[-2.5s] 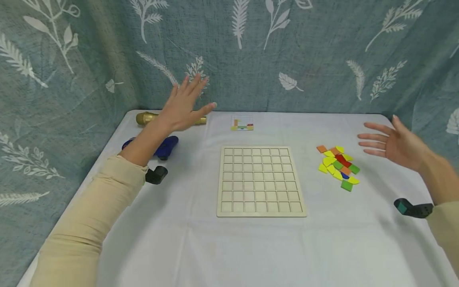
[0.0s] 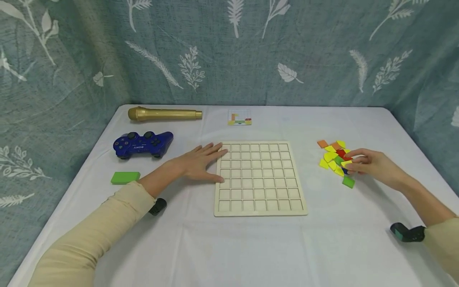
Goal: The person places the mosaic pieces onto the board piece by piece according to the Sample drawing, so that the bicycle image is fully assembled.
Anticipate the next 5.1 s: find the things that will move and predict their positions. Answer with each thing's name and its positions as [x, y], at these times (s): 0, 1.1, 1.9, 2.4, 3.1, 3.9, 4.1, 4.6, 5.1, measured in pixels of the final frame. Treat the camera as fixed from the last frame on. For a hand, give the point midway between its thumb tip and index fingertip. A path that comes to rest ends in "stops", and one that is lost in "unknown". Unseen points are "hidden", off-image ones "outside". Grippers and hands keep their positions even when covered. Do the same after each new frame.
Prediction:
yellow mosaic tile: [346, 163] [299, 153] [271, 153] [257, 158] [247, 162] stops
right hand: [332, 160] [285, 153] [259, 151] [246, 157] [237, 160] [236, 155] [243, 152] [281, 139] [319, 130]

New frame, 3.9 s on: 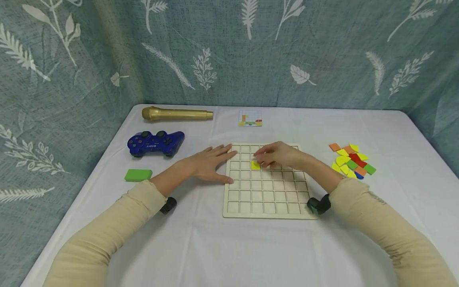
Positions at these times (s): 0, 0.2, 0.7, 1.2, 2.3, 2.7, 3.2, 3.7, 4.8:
orange square mosaic tile: [361, 171] [361, 171] [361, 171] [361, 171] [361, 171] [361, 171] [364, 175] [367, 175] [337, 156]
right hand: [246, 156] [253, 153] [292, 141] [331, 132] [350, 155] [348, 167] [345, 170] [345, 170] [324, 153]

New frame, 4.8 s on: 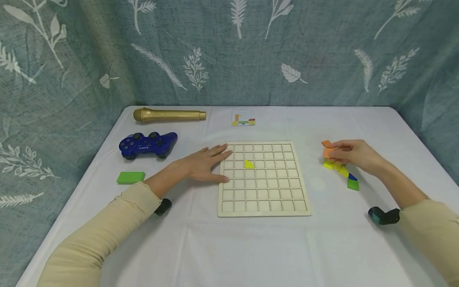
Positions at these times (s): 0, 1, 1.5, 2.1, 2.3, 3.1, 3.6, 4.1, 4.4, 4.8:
orange square mosaic tile: [328, 153] [272, 160] [252, 163] [245, 164] [245, 164] [239, 164] stops
right hand: [316, 150] [263, 157] [244, 160] [235, 160] [236, 160] [232, 155] [241, 153] [276, 142] [294, 132] [310, 128]

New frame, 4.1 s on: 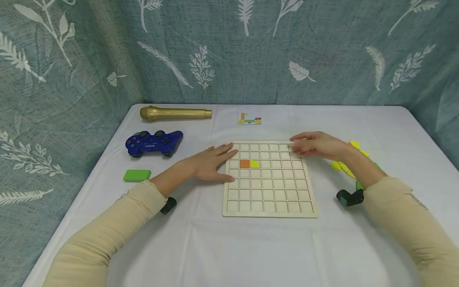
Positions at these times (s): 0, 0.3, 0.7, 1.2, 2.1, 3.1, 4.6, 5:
orange square mosaic tile: [335, 144] [335, 144] [335, 144] [335, 144] [334, 138] [321, 140] [261, 172] [250, 174]
right hand: [282, 142] [302, 132] [318, 128] [316, 136] [317, 136] [311, 138] [254, 169] [242, 170]

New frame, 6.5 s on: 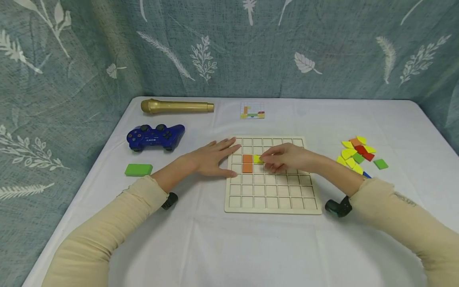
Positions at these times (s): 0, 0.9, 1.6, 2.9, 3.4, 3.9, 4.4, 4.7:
orange square mosaic tile: [356, 142] [356, 142] [356, 142] [336, 139] [331, 138] [334, 136] [323, 138] [309, 147]
right hand: [252, 158] [329, 126] [350, 130] [322, 131] [313, 135] [315, 136] [309, 136] [298, 144]

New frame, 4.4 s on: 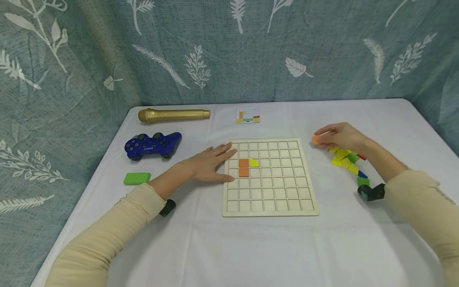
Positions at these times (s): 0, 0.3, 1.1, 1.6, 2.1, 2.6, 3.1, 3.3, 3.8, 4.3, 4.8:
orange square mosaic tile: [317, 140] [303, 148] [266, 172] [252, 182] [246, 182] stops
right hand: [304, 137] [293, 146] [258, 170] [243, 178] [238, 179] [236, 177] [245, 172] [253, 172] [281, 159] [315, 146] [336, 147]

